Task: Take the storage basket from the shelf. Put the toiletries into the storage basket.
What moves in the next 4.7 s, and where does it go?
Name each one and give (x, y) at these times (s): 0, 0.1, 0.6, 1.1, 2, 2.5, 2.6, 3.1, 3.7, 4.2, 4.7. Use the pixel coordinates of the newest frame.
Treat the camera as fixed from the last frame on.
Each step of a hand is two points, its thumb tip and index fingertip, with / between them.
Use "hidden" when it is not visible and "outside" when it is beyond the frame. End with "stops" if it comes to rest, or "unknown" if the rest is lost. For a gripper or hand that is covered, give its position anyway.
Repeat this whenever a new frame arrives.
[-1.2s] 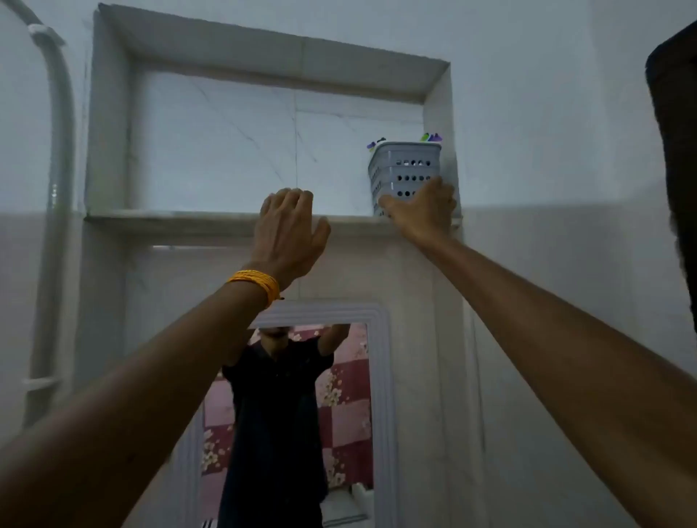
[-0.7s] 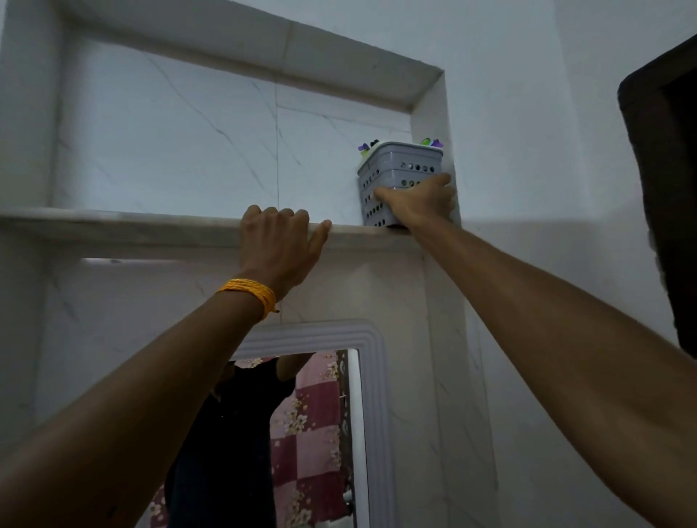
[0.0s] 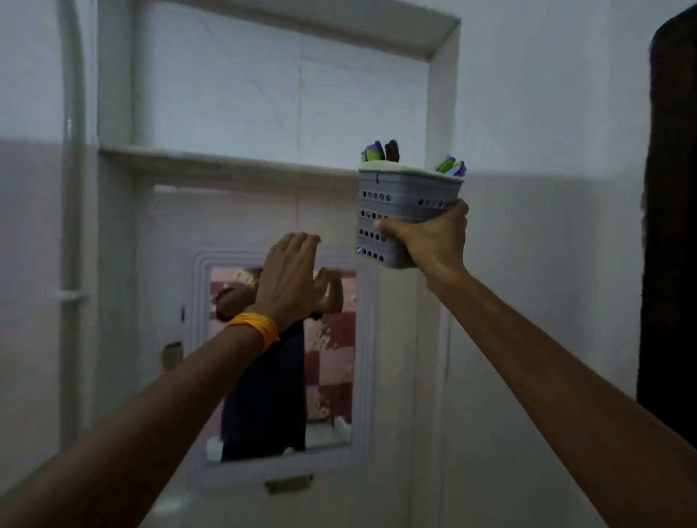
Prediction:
gray perforated storage basket: (407, 213) (399, 274) outside outside outside outside outside outside outside outside outside
red toothpaste tube with red cap: hidden outside outside outside outside outside outside outside outside outside (319, 527)
left hand: (324, 268)/(317, 244) (315, 320)/(311, 297) outside outside outside outside/(306, 504) outside/(336, 513) outside outside outside (310, 513)/(300, 517)
right hand: (376, 223)/(438, 205) (366, 286)/(426, 259) outside outside outside outside outside outside outside outside outside

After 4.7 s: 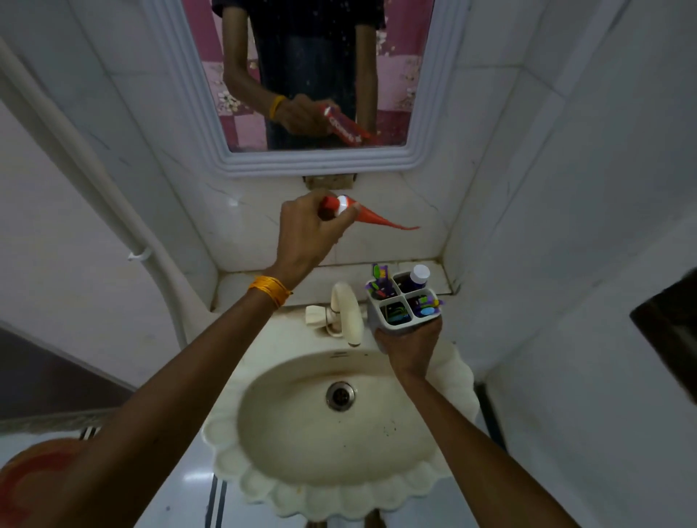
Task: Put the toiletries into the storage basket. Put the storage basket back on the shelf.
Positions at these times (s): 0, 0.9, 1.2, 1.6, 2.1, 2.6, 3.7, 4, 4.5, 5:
gray perforated storage basket: (402, 305) (406, 307) (408, 308) (414, 306) (404, 290) (471, 83) hidden hidden hidden hidden
purple and red tube with white cap: (412, 281) (414, 282) (413, 279) (413, 280) (418, 254) outside hidden hidden hidden hidden
red toothpaste tube with red cap: (365, 214) (392, 301) (396, 313) (398, 297) (400, 279) outside hidden hidden hidden hidden
left hand: (353, 204)/(342, 208) (394, 267)/(372, 271) (408, 294)/(386, 284) (408, 305)/(389, 298) (382, 222)/(357, 231) (354, 3)/outside unknown
right hand: (368, 332)/(424, 308) (370, 319)/(424, 310) (368, 317)/(425, 310) (380, 317)/(423, 308) (374, 300)/(425, 281) (428, 94)/(527, 63) unknown

